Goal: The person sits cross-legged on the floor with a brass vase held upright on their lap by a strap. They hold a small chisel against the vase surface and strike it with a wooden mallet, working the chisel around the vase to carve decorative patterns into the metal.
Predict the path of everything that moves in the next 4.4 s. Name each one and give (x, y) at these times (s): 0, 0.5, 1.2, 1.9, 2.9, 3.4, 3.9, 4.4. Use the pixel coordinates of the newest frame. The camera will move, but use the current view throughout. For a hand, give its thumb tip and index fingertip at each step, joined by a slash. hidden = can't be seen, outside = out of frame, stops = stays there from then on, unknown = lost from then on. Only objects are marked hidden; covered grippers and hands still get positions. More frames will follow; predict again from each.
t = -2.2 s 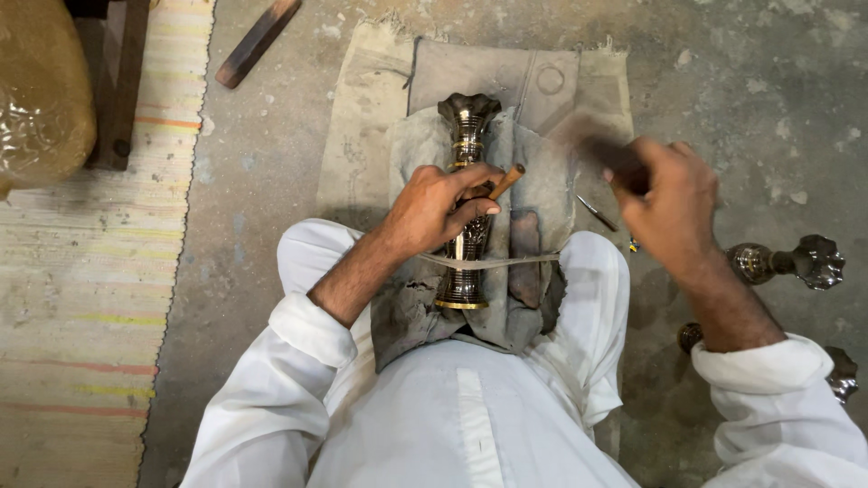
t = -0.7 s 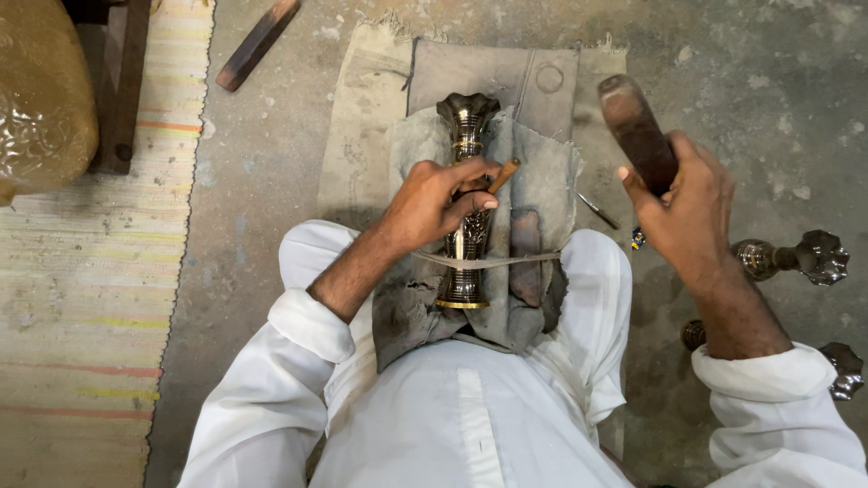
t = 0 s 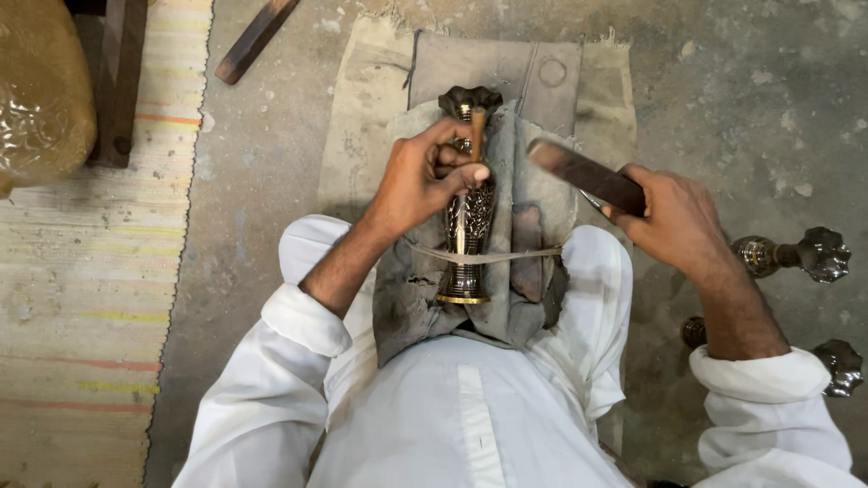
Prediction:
small chisel with orange-brown handle: (477, 138) (506, 175) (508, 177) (511, 178) (510, 171) (498, 158) (512, 171) (515, 173)
dark wooden mallet stick: (608, 186) (624, 160) (649, 156) (669, 143) (643, 178) (640, 199) (625, 176) (658, 158)
left hand: (484, 174)/(481, 140) (504, 201)/(505, 165) (504, 200)/(508, 168) (503, 202)/(508, 170) (506, 196)/(512, 161) (501, 174)/(507, 146) (504, 195)/(512, 161) (506, 197)/(514, 166)
right hand: (608, 215)/(626, 196) (623, 181)/(637, 163) (618, 173)/(635, 162) (627, 173)/(650, 160) (645, 189)/(648, 168) (636, 213)/(632, 182) (626, 196)/(638, 174) (621, 180)/(640, 168)

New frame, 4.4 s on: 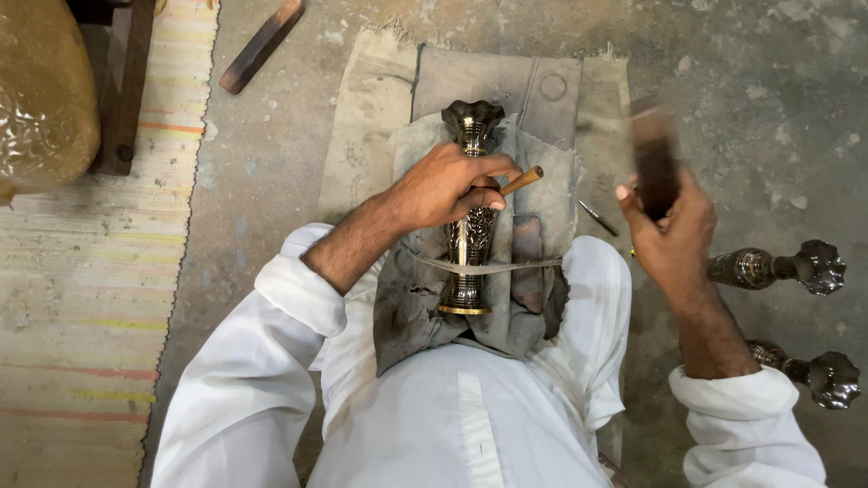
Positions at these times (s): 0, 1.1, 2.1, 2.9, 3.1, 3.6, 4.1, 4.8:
small chisel with orange-brown handle: (515, 184) (517, 189) (520, 185) (518, 196) (517, 196) (520, 200) (514, 204) (514, 205)
dark wooden mallet stick: (656, 171) (660, 182) (620, 210) (566, 253) (589, 247) (607, 242) (601, 246) (628, 253)
left hand: (506, 207)/(515, 178) (505, 209)/(519, 181) (508, 204)/(519, 177) (500, 216)/(517, 187) (503, 216)/(522, 187) (502, 217)/(521, 190) (498, 221)/(515, 195) (497, 221)/(516, 198)
right hand: (620, 192)/(639, 180) (624, 203)/(651, 188) (629, 236)/(636, 211) (549, 282)/(568, 264) (584, 270)/(606, 237) (595, 262)/(618, 233) (596, 266)/(618, 237) (603, 262)/(636, 240)

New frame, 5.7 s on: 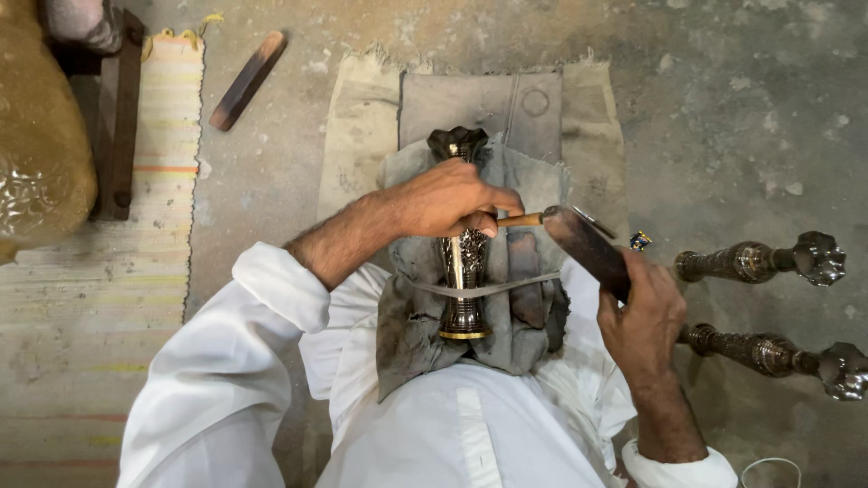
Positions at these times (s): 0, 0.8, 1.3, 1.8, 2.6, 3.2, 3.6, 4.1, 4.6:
small chisel with orange-brown handle: (515, 221) (513, 203) (513, 204) (512, 208) (511, 209) (514, 204) (511, 203) hidden hidden
dark wooden mallet stick: (598, 259) (605, 237) (642, 214) (601, 234) (652, 232) (607, 236) (607, 232) (597, 261) (599, 289)
left hand: (499, 238)/(516, 210) (499, 225)/(509, 197) (501, 226)/(512, 199) (498, 226)/(510, 201) (494, 228)/(512, 199) (501, 224)/(512, 197) (495, 223)/(505, 197) (679, 425)/(743, 438) (526, 461)/(558, 463)
right hand: (605, 283)/(616, 250) (602, 261)/(619, 226) (603, 237)/(625, 219) (604, 251)/(616, 225) (613, 241)/(638, 225) (615, 256)/(623, 228) (614, 255)/(621, 224) (578, 272)/(578, 279) (570, 268)/(573, 268)

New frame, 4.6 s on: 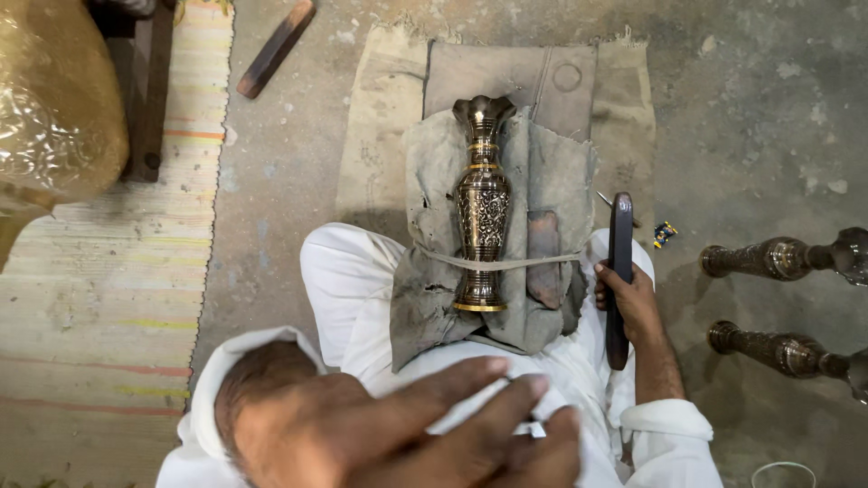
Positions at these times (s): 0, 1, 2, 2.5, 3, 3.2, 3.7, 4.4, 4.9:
small chisel with orange-brown handle: hidden (500, 153) (502, 153) (506, 151) (513, 153) (513, 155) (409, 186) (423, 198) (446, 198)
dark wooden mallet stick: (618, 279) (612, 224) (642, 134) (636, 116) (649, 111) (644, 120) (586, 230) (517, 275) (543, 268)
left hand: (534, 426)/(567, 429) (502, 178)/(494, 139) (507, 174)/(499, 137) (504, 177)/(496, 145) (512, 176)/(506, 141) (512, 177)/(506, 143) (421, 202)/(412, 177) (435, 216)/(428, 192) (458, 219)/(452, 192)
right hand: (589, 255)/(592, 256) (586, 244)/(587, 225) (632, 148)/(634, 123) (623, 144)/(648, 133) (630, 139)/(655, 122) (632, 147)/(652, 127) (552, 265)/(571, 259) (503, 304)/(520, 283) (505, 309)/(528, 291)

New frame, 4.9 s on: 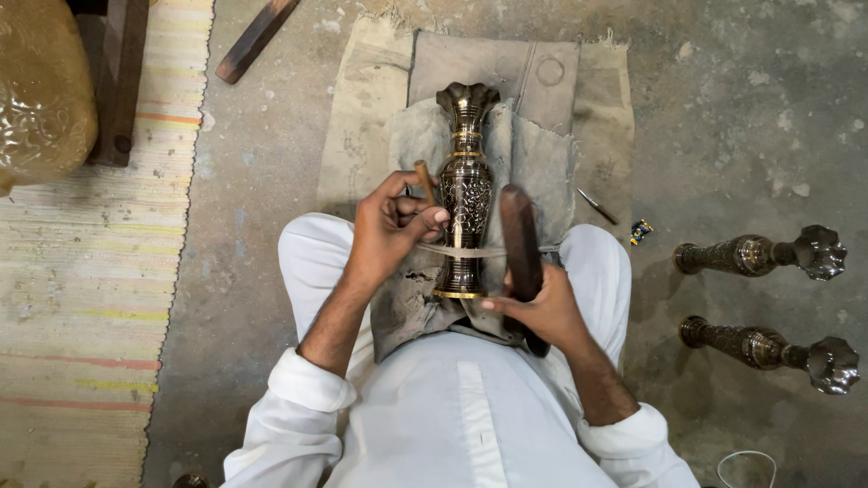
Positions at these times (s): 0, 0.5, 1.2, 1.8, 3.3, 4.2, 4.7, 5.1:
small chisel with orange-brown handle: (429, 190) (480, 199) (509, 219) (509, 219) (513, 224) (501, 208) stops
dark wooden mallet stick: (523, 263) (571, 256) (603, 241) (591, 243) (627, 262) (657, 216) (623, 209) (607, 222)
left hand: (441, 211)/(435, 184) (483, 222)/(486, 180) (497, 241)/(513, 206) (496, 240)/(509, 209) (496, 243)/(515, 212) (493, 227)/(497, 200) stops
right hand: (485, 303)/(508, 286) (546, 270)/(543, 252) (589, 256)/(608, 233) (596, 263)/(607, 237) (598, 267)/(628, 250) (607, 228)/(622, 217) (601, 225)/(622, 213) (613, 228)/(621, 216)

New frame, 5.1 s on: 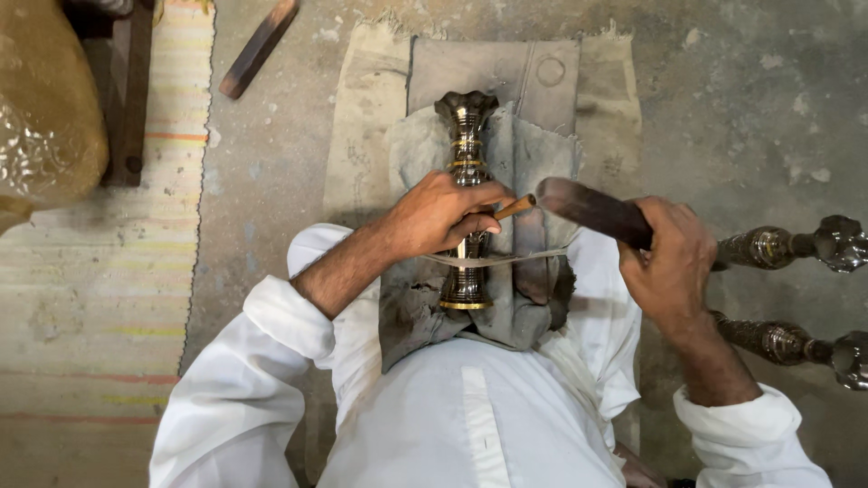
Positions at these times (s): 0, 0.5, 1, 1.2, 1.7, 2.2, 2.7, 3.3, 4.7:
small chisel with orange-brown handle: (509, 210) (508, 213) (506, 218) (504, 208) (490, 200) (399, 465) hidden hidden hidden
dark wooden mallet stick: (617, 220) (640, 219) (679, 205) (655, 220) (618, 219) (600, 275) (598, 267) (599, 265) (601, 258)
left hand: (502, 230)/(506, 203) (499, 233)/(509, 205) (496, 231)/(509, 206) (498, 229)/(502, 201) (490, 219)/(498, 192) (526, 429)/(535, 415) outside outside outside
right hand: (623, 226)/(631, 213) (626, 229)/(647, 215) (632, 217)/(658, 201) (626, 215)/(650, 207) (631, 235)/(632, 213) (580, 286)/(589, 273) (578, 277)/(590, 262) (577, 274)/(590, 258) (581, 272)/(594, 264)

